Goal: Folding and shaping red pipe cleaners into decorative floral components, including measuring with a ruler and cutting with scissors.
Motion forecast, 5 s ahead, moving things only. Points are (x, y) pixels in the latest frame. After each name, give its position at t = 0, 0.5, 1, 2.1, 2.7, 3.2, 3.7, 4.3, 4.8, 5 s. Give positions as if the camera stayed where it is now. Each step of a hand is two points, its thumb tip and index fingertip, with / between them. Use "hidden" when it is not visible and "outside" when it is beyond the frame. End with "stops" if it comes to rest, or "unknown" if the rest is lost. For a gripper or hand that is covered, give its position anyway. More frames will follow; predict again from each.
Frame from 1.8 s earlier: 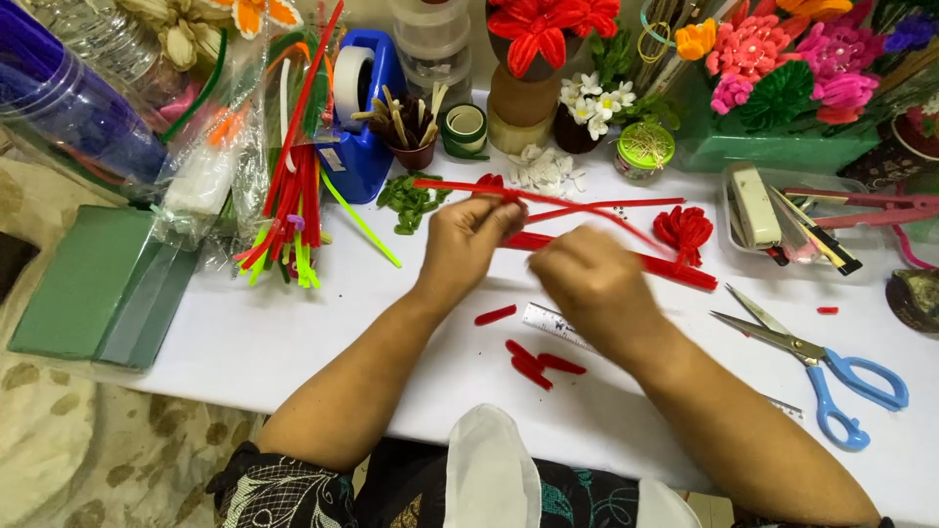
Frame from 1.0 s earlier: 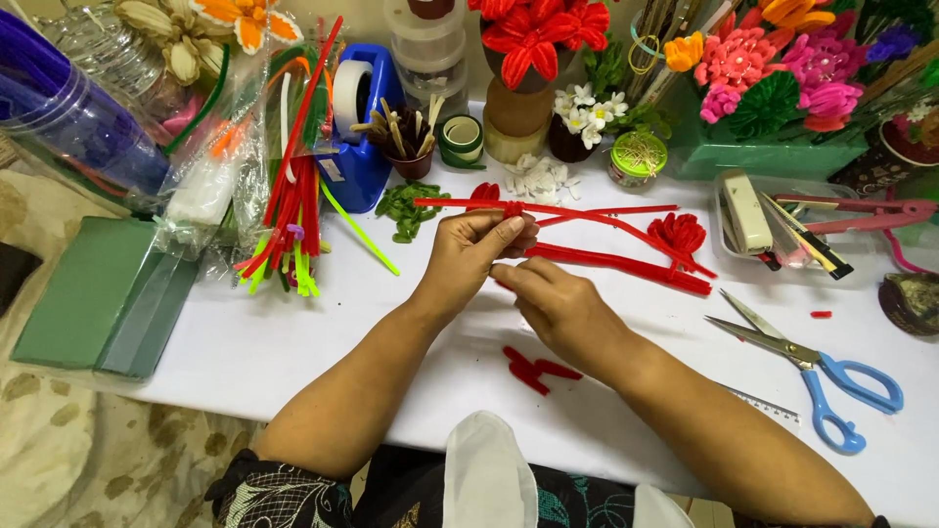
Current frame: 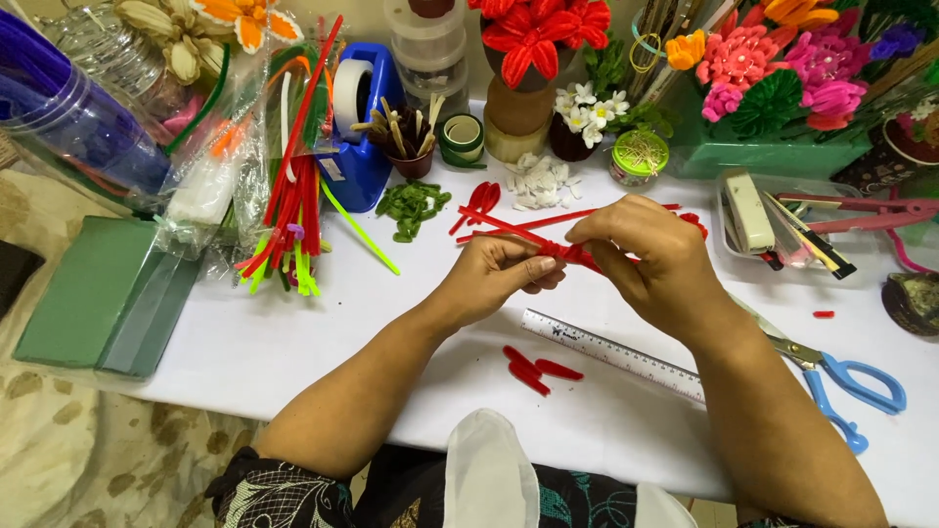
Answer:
long red pipe cleaner: (555, 249) (557, 252) (540, 235) (543, 244) (546, 242) (547, 240) (513, 213) (547, 248) (563, 282) (563, 282)
short red pipe cleaner piece: (574, 254) (568, 248) (550, 243) (554, 262) (555, 266) (549, 263) (525, 244) (557, 253) (571, 270) (571, 270)
left hand: (557, 262)/(562, 263) (558, 269)/(567, 263) (547, 251)/(554, 245) (569, 260)/(558, 244) (561, 256)/(559, 240) (554, 257)/(549, 223) (526, 228)/(519, 197) (547, 264)/(546, 223) (562, 302)/(563, 271) (564, 304)/(569, 274)
right hand: (588, 230)/(569, 238) (582, 227)/(567, 230) (560, 238)/(544, 231) (563, 245)/(556, 237) (568, 246)/(563, 225) (568, 235)/(567, 217) (527, 269)/(530, 266) (567, 261)/(570, 259) (581, 251)/(578, 247) (576, 250)/(576, 244)

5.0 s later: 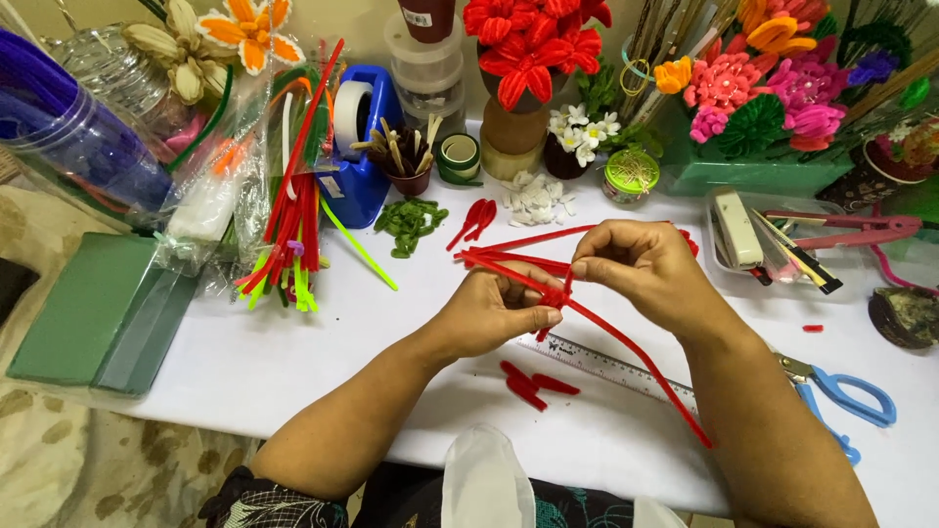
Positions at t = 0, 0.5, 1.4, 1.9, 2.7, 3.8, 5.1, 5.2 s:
long red pipe cleaner: (559, 298) (550, 282) (525, 252) (534, 264) (549, 257) (543, 260) (520, 229) (527, 232)
short red pipe cleaner piece: (566, 286) (547, 310) (520, 276) hidden hidden hidden hidden hidden
short red pipe cleaner piece: (555, 384) (555, 384) (555, 384) (555, 384) (555, 384) (555, 384) (557, 293) (565, 277)
left hand: (560, 319)/(564, 290) (565, 296)/(565, 279) (521, 245)/(530, 258) (548, 278)/(499, 199) (547, 274)/(547, 267) (542, 270)/(537, 303) (521, 243)/(539, 243) (527, 250)/(545, 250)
right hand: (571, 266)/(571, 261) (560, 261)/(563, 274) (525, 287)/(526, 291) (554, 259)/(552, 250) (560, 255)/(558, 261) (547, 262)/(548, 266) (558, 284)/(530, 271) (574, 272)/(546, 263)

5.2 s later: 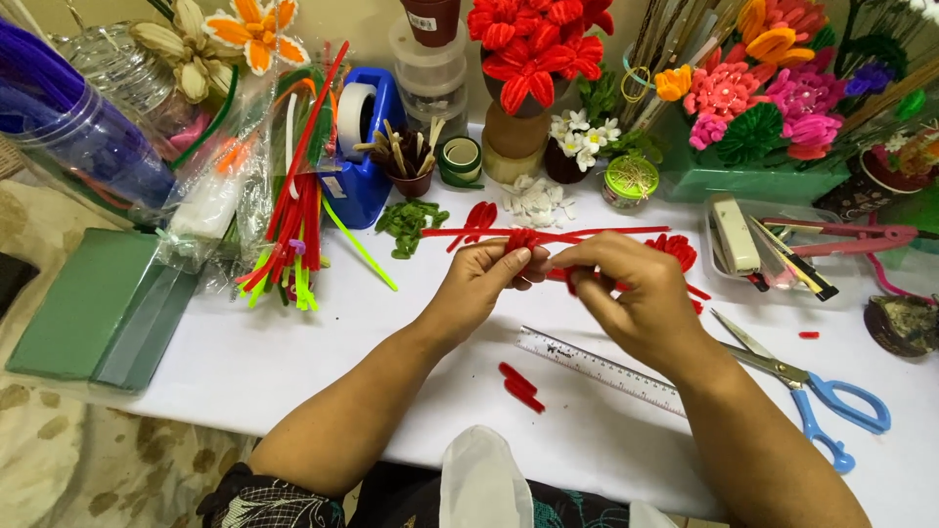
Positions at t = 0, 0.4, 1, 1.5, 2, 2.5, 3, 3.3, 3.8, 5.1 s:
long red pipe cleaner: (528, 235) (534, 242) (548, 268) (552, 271) (554, 272) (540, 262) (542, 260) (537, 258) (538, 259) (545, 286)
short red pipe cleaner piece: (566, 279) (588, 258) (577, 266) (572, 272) (566, 277) (553, 276) (554, 281) (544, 286) (548, 290) hidden
left hand: (528, 252)/(547, 252) (537, 262)/(554, 257) (552, 284)/(566, 292) (552, 289)/(565, 301) (552, 289)/(564, 302) (548, 271)/(539, 285) (556, 275)/(563, 298) (552, 269)/(566, 286) (555, 270)/(564, 289) (555, 296)/(556, 270)
right hand: (575, 274)/(548, 265) (605, 247)/(592, 228) (593, 245)/(589, 245) (587, 248)/(578, 258) (579, 248)/(570, 260) (569, 265)/(562, 256) (562, 261)/(556, 253) (563, 260)/(548, 256) (553, 271)/(548, 258) (560, 289)/(553, 282)

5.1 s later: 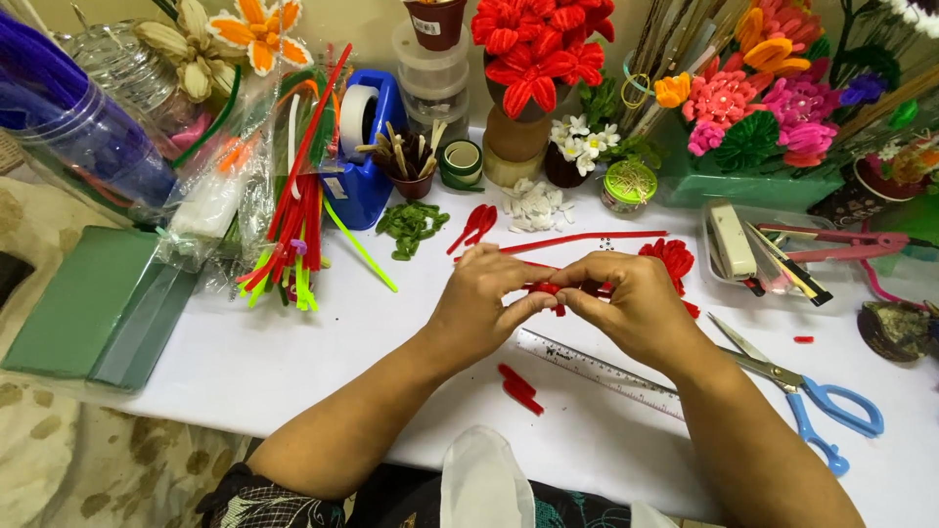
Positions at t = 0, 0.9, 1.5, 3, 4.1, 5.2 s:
long red pipe cleaner: (546, 289) (553, 274) (542, 259) (538, 254) (541, 263) (546, 262)
left hand: (555, 299)/(556, 273) (540, 275)/(546, 274) (537, 262)/(541, 262) (533, 258)/(536, 255) (529, 269)/(534, 271) (544, 270)/(544, 266)
right hand: (561, 292)/(553, 285) (566, 278)/(560, 263) (544, 274)/(544, 268) (546, 270)/(537, 272) (545, 277)/(544, 281) (539, 269)/(534, 265)

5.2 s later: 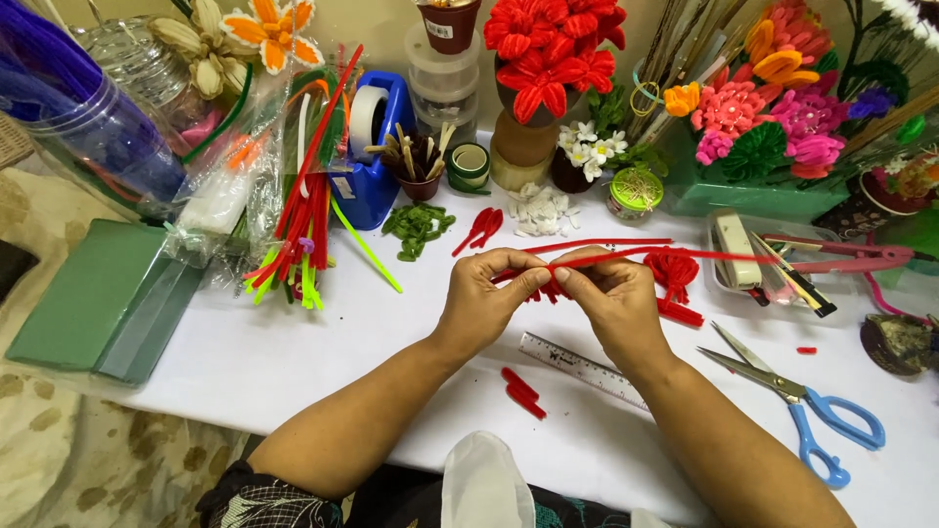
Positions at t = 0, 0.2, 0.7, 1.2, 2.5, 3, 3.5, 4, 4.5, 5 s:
long red pipe cleaner: (555, 265) (555, 267) (555, 266) (555, 269) (554, 264) (555, 271) (550, 261) (550, 252) (571, 239) (557, 250)
left hand: (553, 273)/(552, 270) (553, 271)/(554, 270) (552, 268)/(558, 270) (555, 271)/(557, 275) (540, 263)/(542, 270) (545, 283)/(554, 282) (542, 271)/(549, 267) (536, 260)/(539, 253) (559, 275)/(549, 243) (554, 270)/(548, 250)
right hand: (547, 272)/(542, 268) (550, 275)/(550, 265) (553, 276)/(554, 265) (539, 281)/(546, 267) (556, 274)/(554, 271) (555, 272)/(551, 270) (554, 270)/(553, 264) (552, 273)/(552, 272) (585, 252)/(582, 247) (563, 269)/(559, 267)

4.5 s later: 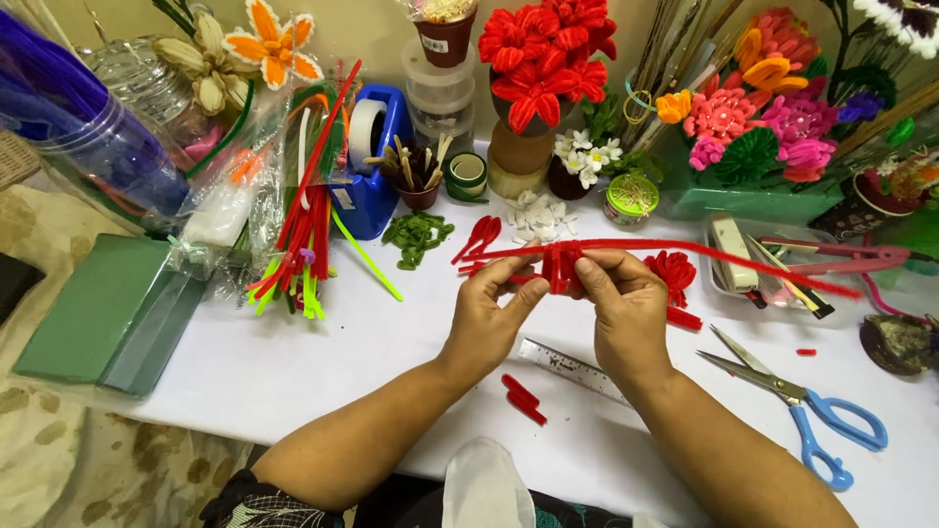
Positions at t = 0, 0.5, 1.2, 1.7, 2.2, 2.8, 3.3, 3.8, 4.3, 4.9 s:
long red pipe cleaner: (565, 246) (552, 257) (542, 256) (564, 234) (524, 271) (515, 277) (502, 268) (503, 266) (456, 234) (528, 326)
left hand: (553, 281)/(543, 251) (548, 277)/(543, 257) (542, 274)/(532, 251) (523, 266)/(527, 218) (538, 296)/(537, 284) (546, 305)/(545, 294) (538, 280)/(538, 280) (536, 281)/(534, 283) (484, 239)/(482, 250) (538, 355)/(529, 361)
right hand: (580, 259)/(576, 254) (558, 275)/(555, 274) (542, 287)/(550, 269) (572, 265)/(577, 249) (544, 301)/(540, 283) (549, 293)/(541, 283) (555, 278)/(552, 259) (536, 298)/(537, 298) (563, 287)/(582, 298) (535, 313)/(519, 297)

